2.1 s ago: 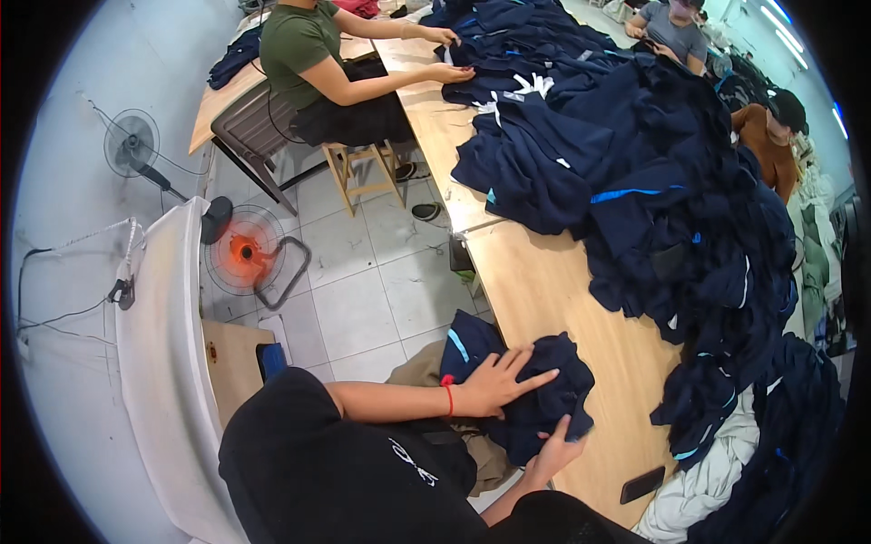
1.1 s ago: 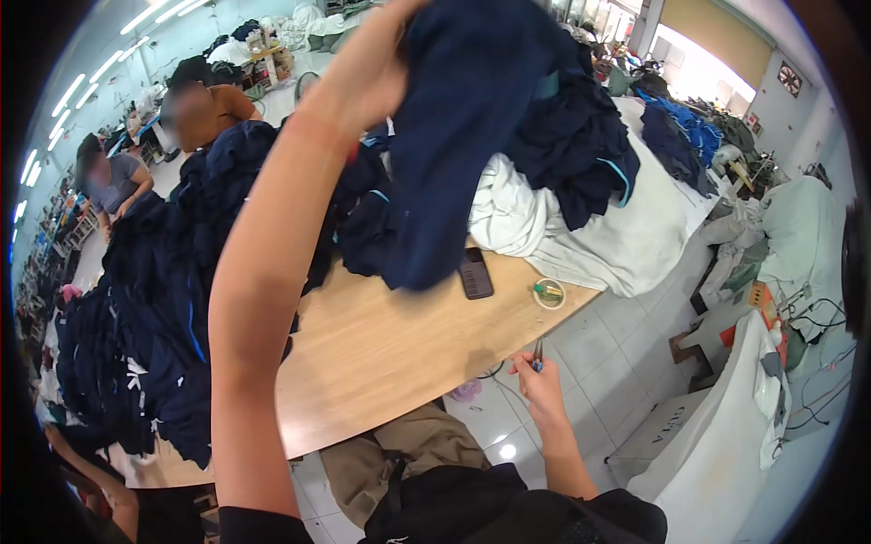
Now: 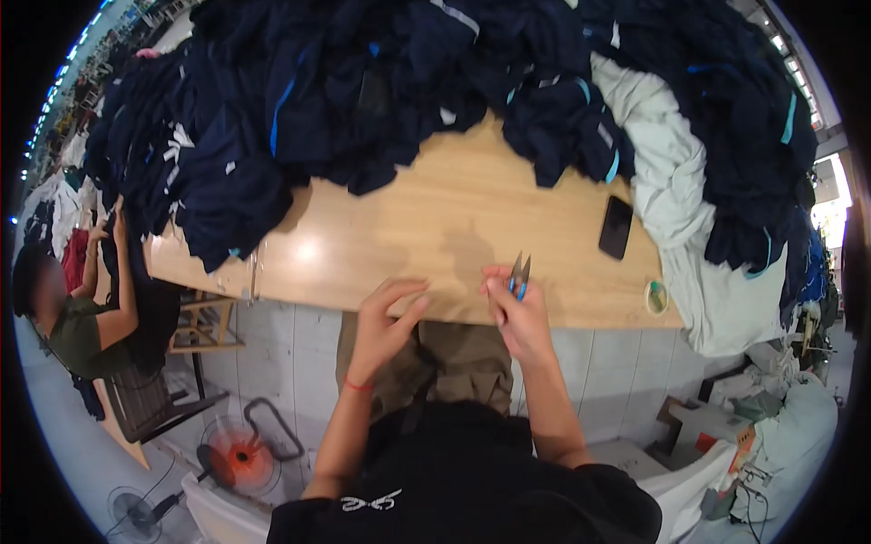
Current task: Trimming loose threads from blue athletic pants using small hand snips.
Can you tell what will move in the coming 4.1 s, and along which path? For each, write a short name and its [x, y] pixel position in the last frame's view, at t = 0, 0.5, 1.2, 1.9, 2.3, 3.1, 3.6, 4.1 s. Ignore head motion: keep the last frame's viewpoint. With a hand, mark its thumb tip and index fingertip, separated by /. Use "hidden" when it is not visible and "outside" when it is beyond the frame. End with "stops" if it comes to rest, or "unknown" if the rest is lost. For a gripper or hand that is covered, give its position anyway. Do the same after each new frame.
blue-handled thread snips: [519, 283] [492, 309] [464, 323] [443, 313] [441, 317] [451, 337] [457, 340] [457, 341]
left hand: [422, 300]/[422, 284] [450, 319]/[453, 302] [459, 328]/[461, 309] [431, 312]/[453, 302] [429, 314]/[451, 303] [469, 347]/[463, 306] stops
right hand: [493, 277]/[487, 272] [473, 302]/[467, 309] [492, 307]/[484, 284] [495, 306]/[501, 293] [497, 303]/[500, 298] [483, 311]/[487, 297] [479, 316]/[483, 307] [485, 324]/[483, 314]

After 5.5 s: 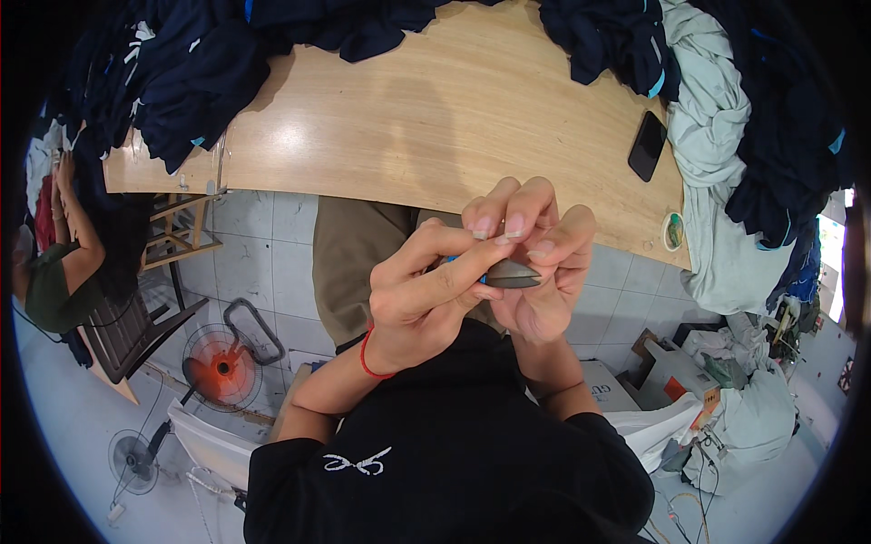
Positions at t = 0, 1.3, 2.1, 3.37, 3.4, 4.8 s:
blue-handled thread snips: [483, 272] [485, 274] [482, 277] [465, 261] stops
left hand: [497, 288]/[509, 245] [500, 283]/[512, 244] [498, 291]/[507, 246] [479, 268]/[487, 227] stops
right hand: [533, 282]/[538, 260] [540, 278]/[538, 258] [538, 272]/[537, 253] [519, 251]/[525, 235] stops

